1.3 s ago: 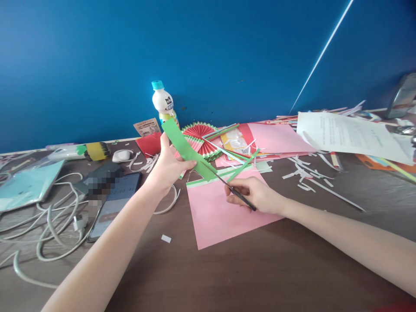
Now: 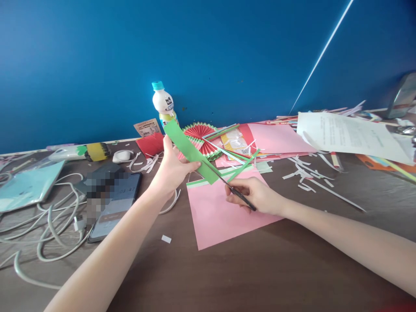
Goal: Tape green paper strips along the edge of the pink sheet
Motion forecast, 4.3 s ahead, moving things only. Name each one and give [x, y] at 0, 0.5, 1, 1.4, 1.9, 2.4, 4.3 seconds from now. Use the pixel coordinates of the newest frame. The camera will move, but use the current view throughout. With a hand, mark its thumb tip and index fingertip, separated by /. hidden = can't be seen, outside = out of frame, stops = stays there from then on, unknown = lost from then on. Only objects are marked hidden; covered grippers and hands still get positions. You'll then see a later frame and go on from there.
black-handled scissors: [231, 188] [231, 187] [238, 191] [243, 185] [241, 188] [240, 190] hidden
wide green paper strip: [188, 152] [190, 149] [192, 158] [201, 163] [207, 163] [210, 166] [209, 167]
left hand: [204, 163]/[183, 137] [203, 162]/[174, 129] [192, 159]/[188, 141] [203, 171]/[206, 154] [206, 181]/[212, 155] [210, 185]/[215, 159] [210, 186]/[211, 162]
right hand: [225, 203]/[231, 199] [226, 201]/[232, 198] [237, 204]/[241, 204] [241, 195]/[245, 196] [240, 200]/[244, 200] [239, 203]/[242, 202] unknown

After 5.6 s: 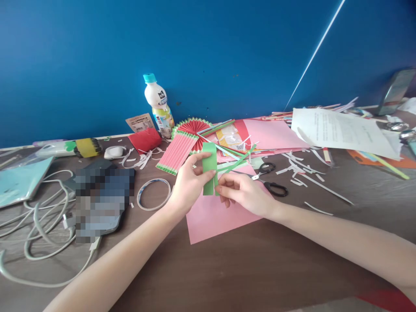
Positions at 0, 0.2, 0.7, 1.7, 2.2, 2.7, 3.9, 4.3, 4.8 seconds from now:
wide green paper strip: [210, 168] [200, 162] [199, 166] [198, 167] [198, 167] [198, 160] stops
long thin green paper strip: [240, 161] [240, 161] [240, 161] [234, 165] [229, 170] [221, 182] [217, 180] stops
short green paper piece: [216, 184] [214, 198] [218, 188] [221, 188] [223, 188] [208, 206] [259, 175] [248, 170] [248, 171]
left hand: [215, 172]/[211, 156] [206, 164]/[200, 151] [197, 170]/[198, 159] [171, 188]/[174, 184] [190, 176]/[192, 179] [190, 173]/[203, 173] [191, 188]/[192, 182] [190, 186]/[190, 181] [191, 183]/[192, 184]
right hand: [216, 189]/[222, 196] [214, 199]/[220, 204] [223, 191]/[229, 196] [235, 169]/[238, 171] [226, 189]/[224, 195] [210, 207]/[206, 207] [261, 177]/[264, 177] [253, 172]/[253, 172] [251, 171]/[250, 170]

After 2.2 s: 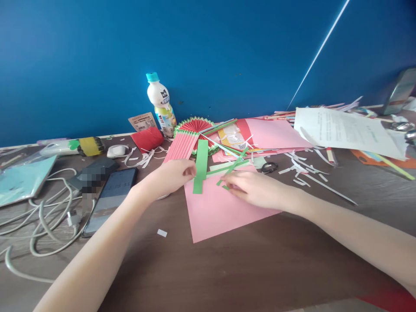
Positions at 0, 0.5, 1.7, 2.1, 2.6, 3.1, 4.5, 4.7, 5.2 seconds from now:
wide green paper strip: [201, 166] [201, 158] stops
long thin green paper strip: [232, 169] [225, 181] [220, 179] [220, 179] [220, 178] [220, 178] [230, 174] [230, 176] [220, 178]
short green paper piece: [226, 187] [211, 204] [262, 175] [251, 170] stops
left hand: [193, 175]/[195, 178] [193, 172]/[205, 172] [194, 187]/[194, 181] [193, 185]/[193, 180] [193, 182]/[194, 183] [195, 184]/[199, 183] [213, 190]/[225, 180] [213, 191]/[226, 183] [194, 170]/[196, 175]
right hand: [229, 188]/[226, 194] [213, 206]/[208, 206] [264, 177]/[267, 177] [256, 172]/[256, 171] [253, 170]/[252, 169] [252, 170]/[251, 169] [251, 168]/[249, 168] [250, 169]/[251, 168] [247, 157]/[250, 161]

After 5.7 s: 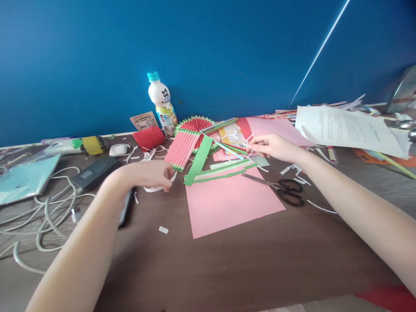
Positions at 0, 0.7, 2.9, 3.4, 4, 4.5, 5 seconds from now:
black-handled scissors: [272, 185] [272, 185] hidden hidden [245, 167] [243, 169] [241, 168]
roll of white tape: [156, 181] [206, 163] [185, 165] [177, 168] [185, 168] [193, 169] [192, 170]
left hand: [168, 187]/[168, 185] [213, 174]/[217, 171] [196, 161]/[202, 158] [192, 158]/[197, 158] [201, 163]/[209, 161] [201, 168]/[215, 165] [202, 168]/[215, 165]
right hand: [247, 147]/[249, 153] [228, 169]/[216, 163] unknown

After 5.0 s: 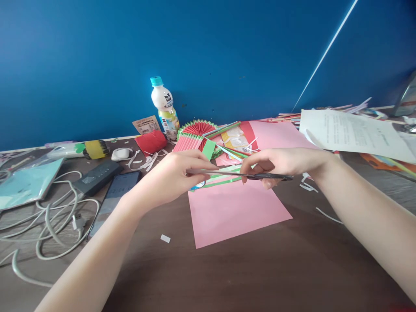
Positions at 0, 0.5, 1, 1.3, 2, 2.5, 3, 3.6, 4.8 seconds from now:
black-handled scissors: [247, 175] [248, 175] [251, 173] [251, 172] [258, 174] [266, 177] [269, 180] [270, 177] [258, 177]
roll of white tape: [198, 181] [198, 182] [196, 182] [195, 181] [196, 181] [196, 180] [191, 176] [198, 183] [201, 181]
left hand: [207, 175]/[219, 172] [207, 175]/[218, 170] [210, 173]/[209, 171] [209, 172]/[207, 171] [209, 172]/[210, 172] [213, 178]/[215, 175] [204, 169]/[206, 167] [210, 173]/[212, 173] [215, 175]/[219, 173]
right hand: [263, 195]/[243, 184] [263, 194]/[244, 182] [261, 186]/[246, 180] [261, 184]/[250, 181] [270, 185]/[258, 182] [273, 188]/[265, 186] [278, 192]/[270, 188] [289, 193]/[268, 186] [268, 193]/[253, 187]

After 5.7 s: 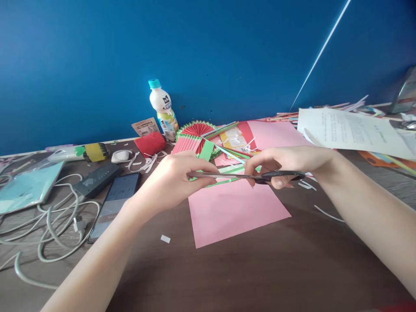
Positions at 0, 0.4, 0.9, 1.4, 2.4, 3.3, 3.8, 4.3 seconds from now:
black-handled scissors: [255, 177] [255, 177] [255, 177] [255, 177] [257, 176] [269, 178] [278, 171] [254, 190]
roll of white tape: hidden hidden hidden [201, 183] hidden hidden hidden [188, 176]
left hand: [213, 178]/[217, 175] [211, 177]/[217, 174] [211, 177]/[217, 174] [214, 176]/[219, 175] [212, 176]/[217, 174] [197, 167]/[205, 163] [203, 172]/[209, 167] [200, 169]/[202, 164]
right hand: [265, 191]/[253, 186] [266, 192]/[253, 186] [264, 192]/[254, 188] [266, 191]/[255, 186] [263, 187]/[254, 186] [277, 190]/[270, 186] [292, 184]/[276, 180] [265, 204]/[258, 194]

